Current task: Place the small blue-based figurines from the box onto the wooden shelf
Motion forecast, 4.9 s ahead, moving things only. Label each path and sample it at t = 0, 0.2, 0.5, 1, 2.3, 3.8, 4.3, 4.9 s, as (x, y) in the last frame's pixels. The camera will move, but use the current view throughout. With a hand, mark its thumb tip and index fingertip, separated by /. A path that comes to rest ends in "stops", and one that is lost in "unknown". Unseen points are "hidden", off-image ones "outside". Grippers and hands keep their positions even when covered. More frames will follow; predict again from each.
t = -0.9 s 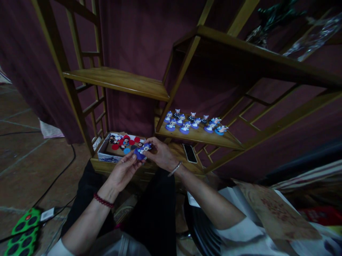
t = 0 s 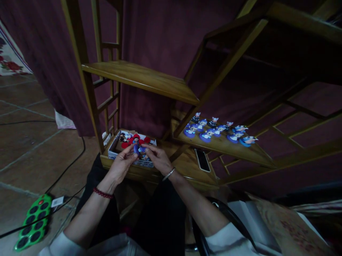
small purple-haired figurine with blue base: (139, 149) (138, 148) (140, 146) (141, 141) (141, 142) stops
left hand: (138, 155)/(137, 144) (138, 154)/(137, 142) (136, 147)/(137, 141) (137, 142)/(138, 137) (139, 144)/(139, 136) (140, 140)/(142, 137) stops
right hand: (145, 150)/(141, 145) (143, 149)/(140, 145) (141, 149)/(142, 144) (142, 143)/(141, 140) stops

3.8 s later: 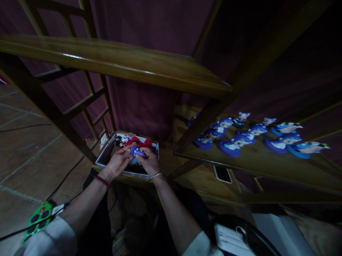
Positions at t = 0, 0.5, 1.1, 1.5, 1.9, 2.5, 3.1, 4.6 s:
right hand: (136, 155)/(138, 150) (136, 153)/(137, 151) (136, 153)/(136, 150) (134, 154)/(132, 148) (134, 154)/(135, 150) (135, 154)/(135, 150) (136, 154)/(137, 145) (143, 150)/(141, 148)

